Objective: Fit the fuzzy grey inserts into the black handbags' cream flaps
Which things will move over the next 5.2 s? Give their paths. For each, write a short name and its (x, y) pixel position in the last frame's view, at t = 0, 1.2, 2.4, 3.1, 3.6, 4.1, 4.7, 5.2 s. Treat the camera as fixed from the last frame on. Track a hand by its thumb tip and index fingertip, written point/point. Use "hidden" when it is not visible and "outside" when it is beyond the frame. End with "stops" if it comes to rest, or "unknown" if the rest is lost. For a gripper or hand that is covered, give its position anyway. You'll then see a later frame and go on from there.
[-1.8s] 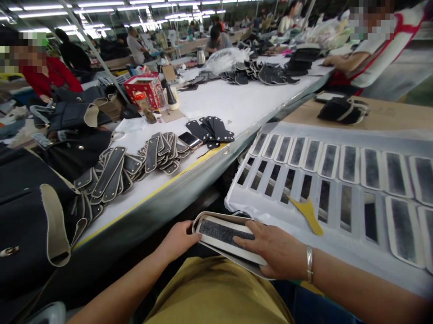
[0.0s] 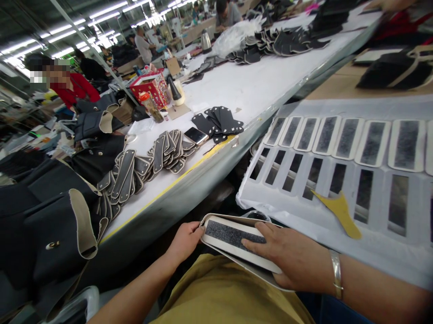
fuzzy grey insert with cream border: (238, 239) (240, 239) (236, 241) (236, 240) (237, 240) (236, 241) (247, 247) (244, 245)
black handbag with cream edging: (237, 248) (239, 246) (235, 250) (235, 249) (235, 250) (236, 247) (247, 252) (245, 249)
left hand: (206, 227)/(208, 236) (204, 222)/(209, 229) (207, 229)/(208, 232) (208, 226)/(206, 233) (208, 224)/(204, 228) (241, 290)/(247, 253) (254, 305)/(288, 266) (249, 302)/(289, 267)
right hand: (275, 271)/(243, 243) (277, 271)/(244, 242) (274, 271)/(240, 243) (273, 266)/(239, 241) (272, 273)/(239, 243) (272, 283)/(242, 245) (307, 265)/(289, 240) (323, 269)/(337, 267)

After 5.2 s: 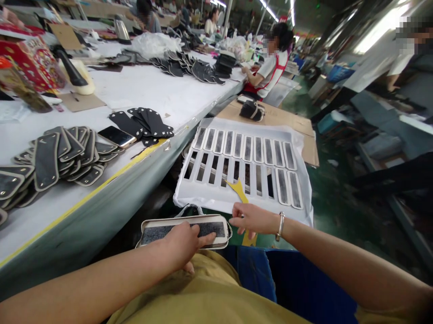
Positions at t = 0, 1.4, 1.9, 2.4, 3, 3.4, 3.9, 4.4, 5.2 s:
left hand: (191, 276)/(214, 233) (206, 264)/(221, 229) (207, 254)/(223, 230) (206, 257)/(221, 230) (206, 256)/(214, 236) (210, 253)/(221, 230) (211, 244)/(221, 230) (208, 239)/(219, 228) (208, 258)/(216, 218)
right hand: (229, 222)/(235, 218) (230, 227)/(236, 234) (229, 229)/(233, 239) (227, 231)/(231, 240) (231, 227)/(233, 234) (231, 225)/(234, 235) (228, 224)/(231, 237) (229, 234)/(229, 238) (230, 224)/(228, 239)

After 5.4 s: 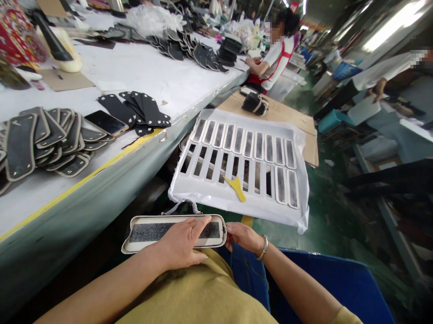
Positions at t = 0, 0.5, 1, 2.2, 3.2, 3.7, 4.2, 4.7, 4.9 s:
black handbag with cream edging: (175, 234) (176, 235) (176, 234) (173, 236) (180, 234) (179, 225) (176, 238) (182, 243) (182, 243)
left hand: (203, 258)/(212, 219) (203, 261)/(213, 220) (204, 262)/(212, 219) (212, 273)/(220, 223) (135, 229)/(129, 227) (136, 227)/(133, 227) (160, 220)/(165, 217) (198, 224)/(202, 223) (199, 223)/(203, 222)
right hand: (226, 227)/(224, 238) (221, 230)/(225, 239) (224, 225)/(226, 238) (216, 231)/(227, 238) (209, 229)/(221, 236) (217, 223)/(225, 231) (216, 217)/(213, 219) (217, 218)/(214, 220) (219, 220)/(214, 219)

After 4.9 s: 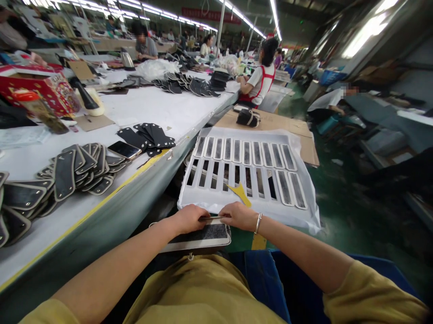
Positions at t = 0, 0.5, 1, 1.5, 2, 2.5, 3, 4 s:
left hand: (206, 223)/(210, 223) (205, 224)/(212, 224) (206, 227)/(208, 229) (206, 230)/(209, 228) (204, 230)/(210, 224) (190, 223)/(198, 221) (190, 223)/(198, 224) (171, 224)/(180, 226)
right hand: (223, 219)/(219, 220) (223, 219)/(220, 223) (221, 223)/(223, 225) (216, 235)/(218, 229) (212, 221)/(213, 224) (211, 221)/(209, 221) (203, 221)/(200, 220) (191, 222)/(191, 221)

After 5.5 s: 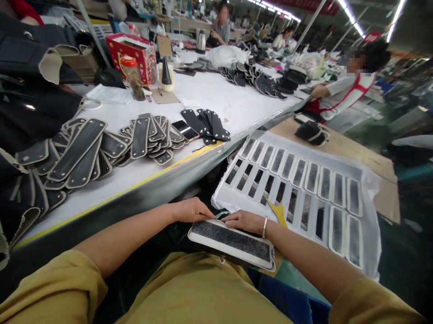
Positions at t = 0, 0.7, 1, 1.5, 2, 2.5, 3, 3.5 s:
black handbag with cream edging: (229, 248) (226, 246) (225, 246) (223, 243) (234, 241) (238, 239) stops
left hand: (210, 219)/(218, 221) (202, 215)/(210, 215) (198, 215)/(209, 216) (196, 217)/(202, 216) (204, 217)/(205, 215) (254, 271)/(261, 264) (260, 265)/(261, 267) (259, 260)/(260, 266)
right hand: (224, 224)/(219, 223) (213, 219)/(209, 221) (209, 219)/(208, 221) (200, 215)/(201, 221) (226, 224)/(217, 221) (279, 256)/(272, 244) (276, 271)/(271, 269) (276, 268)/(270, 268)

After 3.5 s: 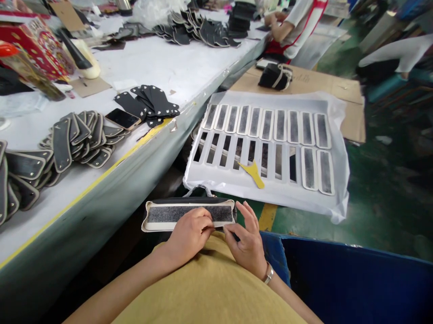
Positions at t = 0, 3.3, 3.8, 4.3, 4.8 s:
left hand: (212, 227)/(214, 232) (208, 230)/(213, 225) (206, 233)/(211, 224) (205, 231)/(210, 229) (206, 228)/(208, 230)
right hand: (229, 228)/(225, 230) (232, 204)/(230, 202) (228, 230)/(226, 233) (230, 229)/(227, 234) (229, 227)/(228, 231)

